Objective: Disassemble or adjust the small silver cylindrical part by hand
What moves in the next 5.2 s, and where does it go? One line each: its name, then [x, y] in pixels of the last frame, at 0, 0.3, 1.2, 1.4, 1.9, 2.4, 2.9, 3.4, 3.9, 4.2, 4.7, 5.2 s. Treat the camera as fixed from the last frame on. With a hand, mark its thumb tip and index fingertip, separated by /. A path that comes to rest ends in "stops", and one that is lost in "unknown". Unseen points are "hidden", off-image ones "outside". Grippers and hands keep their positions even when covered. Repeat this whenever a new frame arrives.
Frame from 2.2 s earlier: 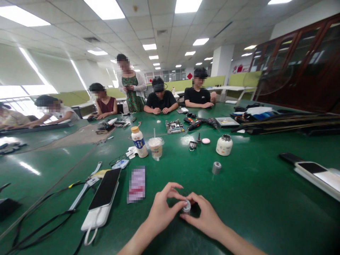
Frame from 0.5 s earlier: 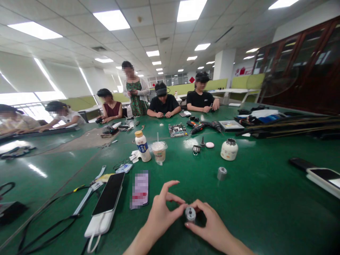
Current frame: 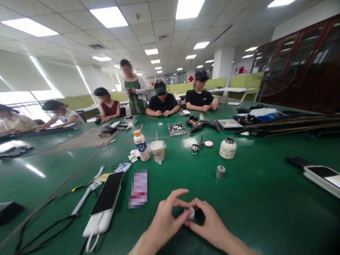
left hand: [188, 214]/[188, 192] [184, 217]/[187, 191] [176, 195]/[169, 175] [175, 200]/[171, 177] [185, 203]/[178, 181] [183, 213]/[186, 187] [187, 216]/[189, 191] [187, 211]/[184, 189] [175, 203]/[176, 186] [178, 201]/[177, 186] [186, 212]/[187, 193] [186, 213]/[191, 194]

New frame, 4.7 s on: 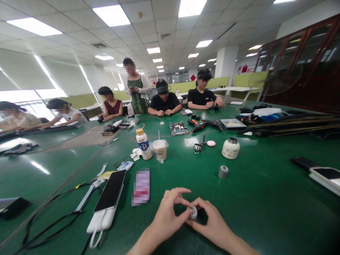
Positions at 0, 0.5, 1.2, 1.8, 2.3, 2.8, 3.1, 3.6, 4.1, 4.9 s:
left hand: [189, 211]/[190, 192] [189, 212]/[194, 194] [193, 211]/[191, 194] [179, 197]/[178, 187] [188, 201]/[185, 189] [189, 214]/[196, 201] [190, 209]/[189, 192] [192, 207]/[187, 192] [175, 193]/[172, 184] [189, 210]/[189, 190]

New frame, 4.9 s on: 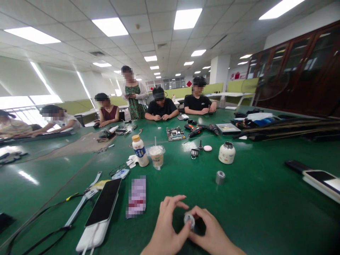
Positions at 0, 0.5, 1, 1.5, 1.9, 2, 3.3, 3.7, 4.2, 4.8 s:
left hand: [186, 220]/[186, 198] [176, 204]/[172, 189] [179, 205]/[176, 197] [189, 219]/[186, 208] [187, 221]/[188, 206] [187, 219]/[188, 207] [180, 204]/[176, 196] [188, 217]/[188, 211] [188, 220]/[191, 217] [188, 221]/[188, 207]

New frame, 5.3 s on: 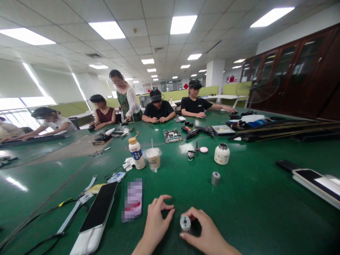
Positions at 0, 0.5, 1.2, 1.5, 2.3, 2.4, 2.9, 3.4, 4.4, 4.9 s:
left hand: [172, 208]/[171, 198] [183, 218]/[182, 202] [182, 216]/[180, 198] [170, 205]/[169, 192] [181, 222]/[187, 209] [178, 227]/[187, 205] [186, 230]/[186, 212] [188, 230]/[190, 213] [189, 228]/[191, 217] [189, 230]/[190, 213]
right hand: [184, 236]/[184, 222] [183, 235]/[183, 223] [184, 233]/[184, 224] [184, 235]/[184, 222] [184, 233]/[183, 223] [185, 234]/[183, 223] [185, 221]/[182, 219] [195, 199]/[193, 200] [186, 217]/[184, 220] [188, 218]/[184, 206]

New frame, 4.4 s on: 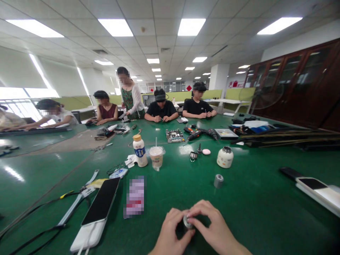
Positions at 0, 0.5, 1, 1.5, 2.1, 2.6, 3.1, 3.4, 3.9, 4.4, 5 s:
right hand: [189, 219]/[188, 221] [192, 219]/[188, 207] [197, 206]/[196, 204] [192, 211]/[191, 210] [188, 220]/[186, 221] [187, 217]/[188, 214] [192, 207]/[193, 209] [196, 206]/[197, 206] [189, 223]/[186, 226] [190, 218]/[188, 223] [190, 221]/[186, 223]

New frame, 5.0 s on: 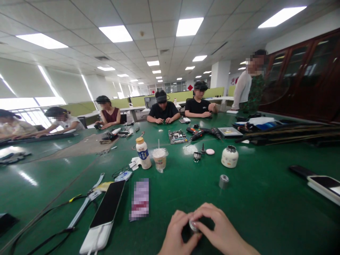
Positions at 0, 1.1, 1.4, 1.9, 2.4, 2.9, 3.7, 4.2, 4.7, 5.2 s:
left hand: [198, 234]/[199, 222] [199, 234]/[201, 221] [199, 234]/[200, 219] [194, 224]/[197, 221] [183, 206]/[185, 202] [185, 208]/[188, 204] [194, 226]/[196, 208] [193, 225]/[195, 208] [176, 207]/[176, 195] [192, 219]/[191, 208]
right hand: [195, 222]/[192, 225] [195, 222]/[193, 226] [196, 216]/[196, 213] [198, 236]/[194, 219] [193, 234]/[194, 222] [194, 234]/[196, 224] [193, 234]/[196, 227] [191, 239]/[194, 227] [191, 241]/[195, 227] [191, 235]/[191, 225]

